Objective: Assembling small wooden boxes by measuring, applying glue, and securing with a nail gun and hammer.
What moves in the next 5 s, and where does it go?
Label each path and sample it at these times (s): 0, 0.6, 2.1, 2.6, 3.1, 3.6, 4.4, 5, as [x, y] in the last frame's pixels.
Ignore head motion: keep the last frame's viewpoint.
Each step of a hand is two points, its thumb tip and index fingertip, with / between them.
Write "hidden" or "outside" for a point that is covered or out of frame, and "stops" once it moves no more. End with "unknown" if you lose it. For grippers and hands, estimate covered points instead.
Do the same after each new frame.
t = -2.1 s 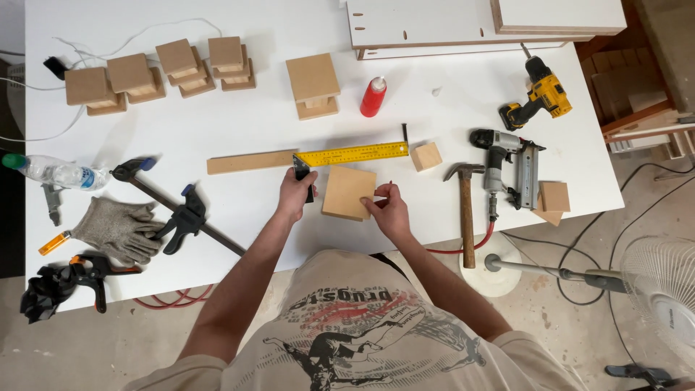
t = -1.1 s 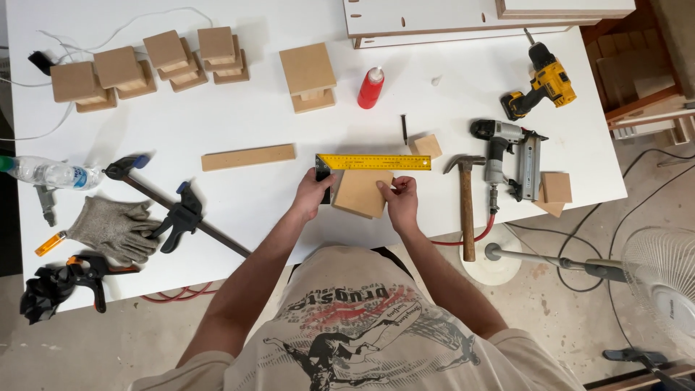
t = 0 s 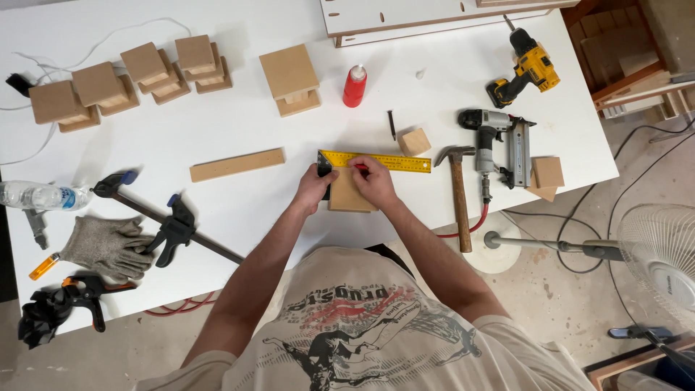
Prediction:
yellow try square: [367, 161] [365, 160] [345, 149] [350, 164] stops
red pencil: [361, 168] [356, 168] [370, 187] [348, 196] [350, 195] [350, 195] [373, 178] [374, 176]
left hand: [342, 171]/[325, 165] [337, 170]/[329, 168] [316, 168]/[311, 171] [326, 170]/[302, 169] [328, 177]/[315, 174] stops
right hand: [352, 168]/[349, 163] [351, 169]/[350, 165] [351, 214]/[352, 185] [336, 209]/[333, 203] [336, 210]/[334, 205] [336, 210]/[334, 205] [366, 178]/[363, 172] [367, 175]/[364, 173]

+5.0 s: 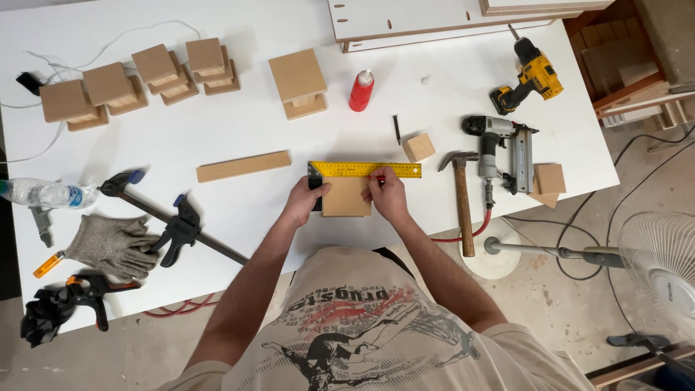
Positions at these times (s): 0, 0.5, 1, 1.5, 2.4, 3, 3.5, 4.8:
yellow try square: [356, 169] [357, 170] [357, 170] [359, 169] [220, 165] [234, 160] [241, 157] [241, 157]
wooden stand with square plates: [345, 195] [346, 196] [346, 196] [339, 199] [352, 191] [372, 190] [363, 185] [355, 176]
red pencil: [380, 180] [380, 181] [380, 180] [346, 179] [384, 201] [401, 177] [393, 186] [418, 192]
red glue bottle: [361, 91] [361, 91] [361, 91] [361, 91] [361, 91] [361, 91] [361, 91] [380, 88]
left hand: [331, 184]/[322, 182] [331, 183]/[322, 179] [329, 184]/[321, 181] [332, 184]/[323, 181] [212, 200]/[183, 200] [220, 195]/[194, 193] [297, 190]/[291, 182] [338, 241]/[312, 216]
right hand: [373, 179]/[370, 177] [372, 178]/[369, 177] [372, 179]/[370, 177] [342, 179]/[341, 176] [373, 205]/[380, 210] [392, 179]/[395, 176] [385, 189]/[388, 189] [365, 102]/[373, 77]

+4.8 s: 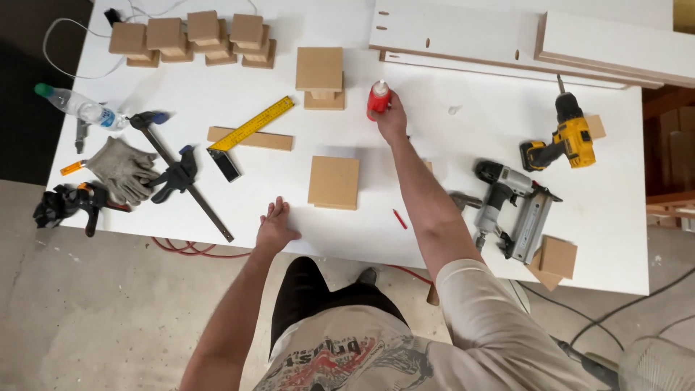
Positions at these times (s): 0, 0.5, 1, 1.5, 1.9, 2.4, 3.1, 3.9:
red glue bottle: [378, 101] [446, 159] [495, 239] [499, 272] [426, 234] [347, 287] [271, 223] [270, 218]
small pale wooden cube: [428, 167] [428, 167] [428, 167] [413, 192] [329, 196] [301, 214] [300, 229] [300, 237]
left hand: [300, 236]/[286, 204] [299, 236]/[285, 205] [387, 236]/[389, 224] [410, 183]/[410, 186] [296, 187]/[328, 194] [289, 247]/[283, 194] [275, 249]/[302, 215] [270, 260]/[301, 220]
right hand: [369, 112]/[386, 90] [433, 162]/[438, 161] [490, 251]/[503, 254] [542, 280]/[510, 267] [446, 219]/[451, 212] [371, 251]/[436, 245] [307, 203]/[344, 171] [308, 192]/[336, 171]

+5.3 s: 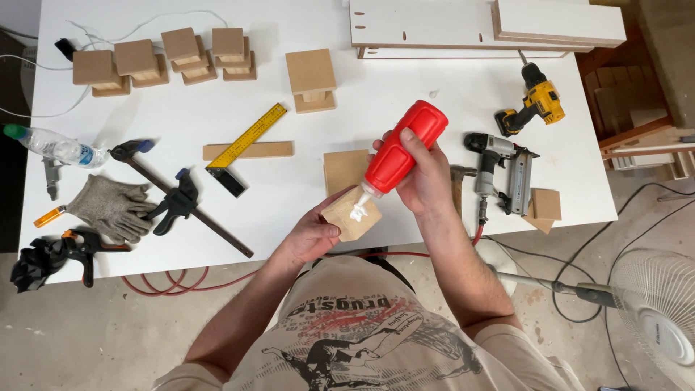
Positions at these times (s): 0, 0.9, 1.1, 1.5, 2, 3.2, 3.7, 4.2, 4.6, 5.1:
red glue bottle: [405, 148] [426, 178] [433, 158] [405, 144] [388, 103] stops
small pale wooden cube: [352, 214] [346, 206] [345, 205] [333, 208] [327, 195] [359, 173] [354, 170] stops
left hand: [340, 235]/[350, 186] [334, 225]/[348, 189] [333, 225]/[347, 183] [324, 227]/[328, 187] [306, 197]/[323, 183] [349, 179]/[345, 156] [345, 190]/[344, 157] stops
right hand: [401, 132]/[402, 124] [420, 189]/[443, 152] [452, 150]/[445, 134] [418, 135]/[396, 145] [403, 104]/[375, 111] [371, 180]/[370, 156] [365, 191]/[365, 152] [365, 188]/[364, 153] [365, 188]/[363, 153] [364, 173]/[364, 152]

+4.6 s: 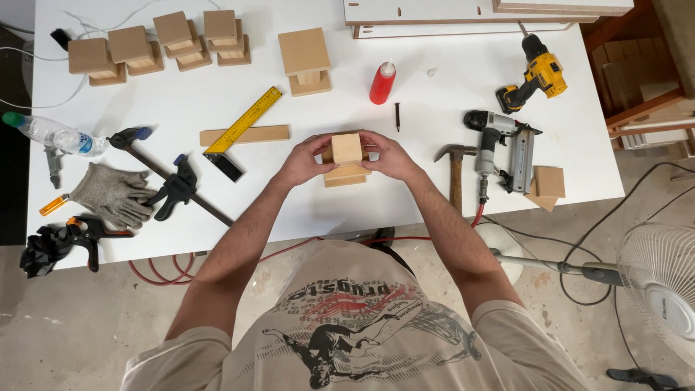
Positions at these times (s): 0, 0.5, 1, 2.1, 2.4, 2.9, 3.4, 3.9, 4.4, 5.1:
left hand: [337, 170]/[334, 135] [340, 170]/[334, 134] [341, 170]/[334, 134] [338, 169]/[333, 138] [339, 170]/[334, 137] [338, 168]/[335, 136] [337, 169]/[334, 138] [368, 177]/[387, 135] [364, 171]/[362, 146] [358, 175]/[350, 151]
right hand: [358, 168]/[355, 132] [355, 152]/[356, 131] [355, 154]/[356, 134] [318, 124]/[335, 141] [318, 125]/[335, 142] [318, 125]/[336, 141] [318, 125]/[335, 140] [327, 131]/[334, 132] [336, 106]/[341, 105] [331, 74]/[336, 71]

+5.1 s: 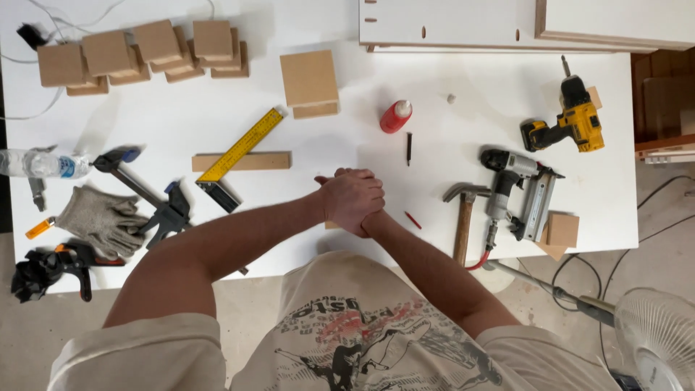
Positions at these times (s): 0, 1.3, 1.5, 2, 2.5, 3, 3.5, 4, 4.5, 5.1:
wooden stand with square plates: [331, 224] [331, 224] [355, 223] [352, 220] [353, 222] [351, 225] [346, 225] [342, 241] [345, 236] [343, 234]
small pale wooden cube: hidden [351, 209] [352, 204] [351, 201] [354, 184] [350, 187] [347, 206] [338, 207] [346, 201] [342, 199]
left hand: [366, 230]/[359, 203] [348, 217]/[336, 191] [339, 209]/[331, 192] [355, 236]/[340, 197] [356, 236]/[344, 206] [353, 240]/[342, 210] [340, 233]/[334, 204] [344, 247]/[336, 231] [316, 219]/[316, 212] [332, 196]/[334, 183]
right hand: [344, 121]/[349, 114] [385, 210]/[382, 185] [388, 218]/[382, 197] [360, 231]/[366, 192] [356, 224]/[360, 203] [356, 229]/[361, 199] [352, 236]/[360, 196] [344, 240]/[351, 221] [348, 237]/[356, 221] [348, 234]/[352, 220]

